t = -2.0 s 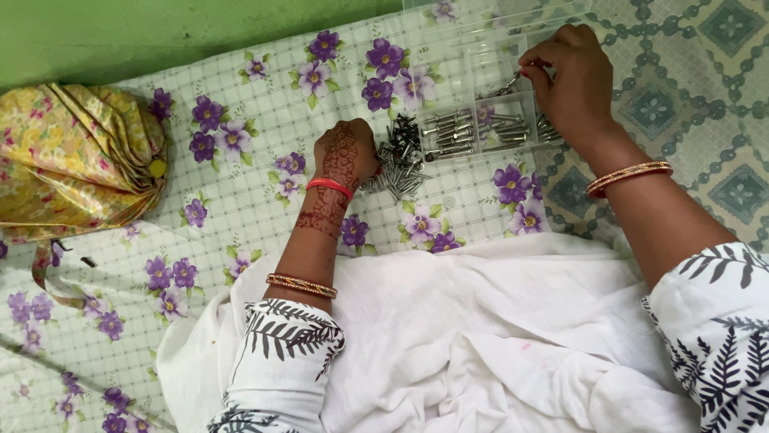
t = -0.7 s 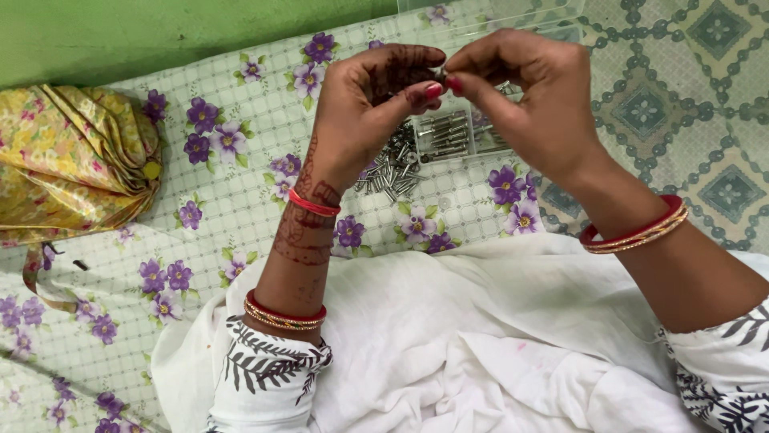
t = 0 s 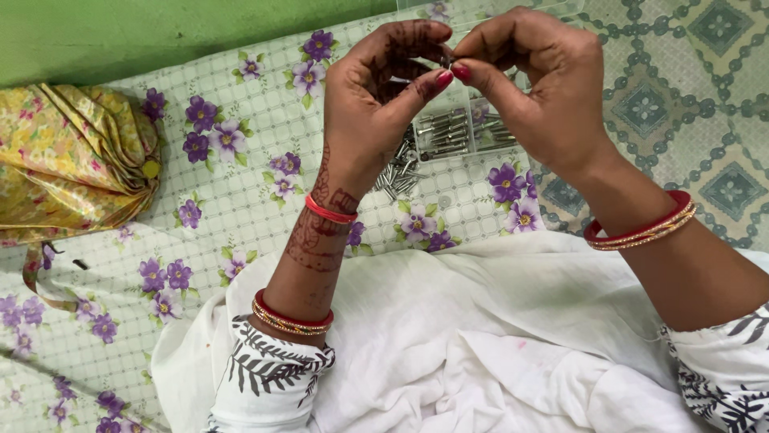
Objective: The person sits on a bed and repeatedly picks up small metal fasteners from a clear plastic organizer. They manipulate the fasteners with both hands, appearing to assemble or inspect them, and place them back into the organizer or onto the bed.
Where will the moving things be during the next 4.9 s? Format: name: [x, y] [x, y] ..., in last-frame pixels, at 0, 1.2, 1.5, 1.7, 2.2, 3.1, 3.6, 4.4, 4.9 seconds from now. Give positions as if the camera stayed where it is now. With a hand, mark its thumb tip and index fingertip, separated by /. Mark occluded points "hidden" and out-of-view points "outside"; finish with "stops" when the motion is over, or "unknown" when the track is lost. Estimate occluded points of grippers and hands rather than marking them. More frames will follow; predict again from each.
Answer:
silver screw: [449, 60] [453, 53] [450, 48] [451, 51] [454, 53] [463, 44] [456, 58] [463, 47] [458, 56]
left hand: [441, 70]/[441, 35] [436, 64]/[443, 40] [432, 61]/[437, 37] [437, 61]/[442, 37] [441, 63]/[444, 37] [454, 76]/[432, 18] [451, 66]/[450, 32] [445, 65]/[443, 29] [451, 60]/[447, 50]
right hand: [461, 64]/[466, 53] [464, 50]/[467, 43] [475, 50]/[465, 43] [467, 47]/[462, 51] [469, 49]/[465, 46] [477, 45]/[483, 36] [469, 55]/[473, 46] [474, 46]/[471, 34] [474, 50]/[469, 40]

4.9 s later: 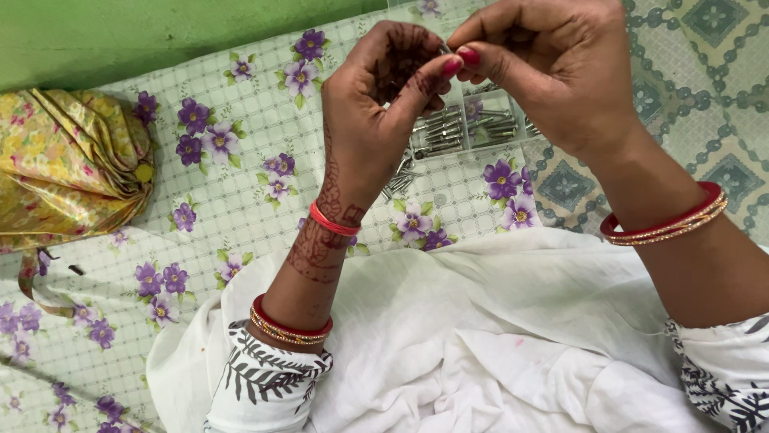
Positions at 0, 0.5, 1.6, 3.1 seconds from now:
silver screw: [451, 52] hidden [503, 76] hidden
left hand: [443, 56]/[440, 46] [379, 105]/[365, 103] [353, 161]/[342, 153] [372, 159]/[365, 152]

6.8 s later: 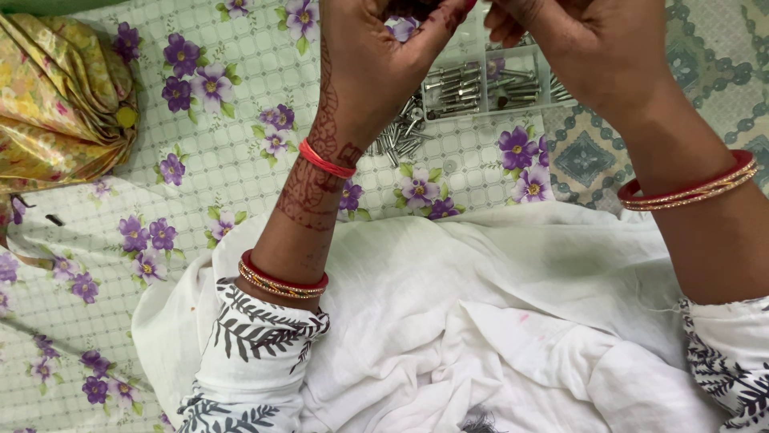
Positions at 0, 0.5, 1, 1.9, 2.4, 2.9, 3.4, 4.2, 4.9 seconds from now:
silver screw: hidden hidden hidden [564, 20] [544, 21] [535, 28] [524, 35] [524, 35] hidden
left hand: outside outside [375, 106]/[360, 94] [366, 125]/[356, 108] [364, 113]/[358, 102] [356, 111]/[353, 100] [369, 113]/[362, 105] [364, 117]/[360, 99] [434, 25]/[423, 15]

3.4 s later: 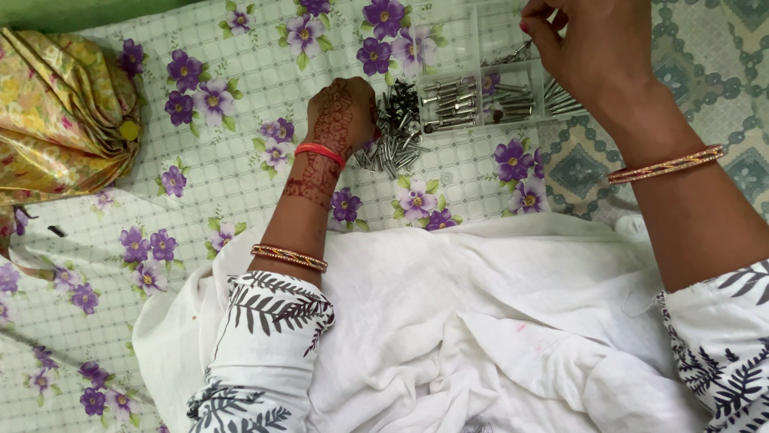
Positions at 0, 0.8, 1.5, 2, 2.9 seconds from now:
small silver screw: hidden hidden [435, 39] [444, 29] [465, 6]
left hand: [368, 124]/[361, 117] [364, 129]/[359, 111] [430, 44]/[421, 35] [436, 44]/[438, 30] [454, 10]/[453, 2]
right hand: [533, 24]/[535, 23] [514, 28]/[516, 26] [457, 52]/[460, 44] [466, 31]/[466, 45] [483, 3]/[481, 0]

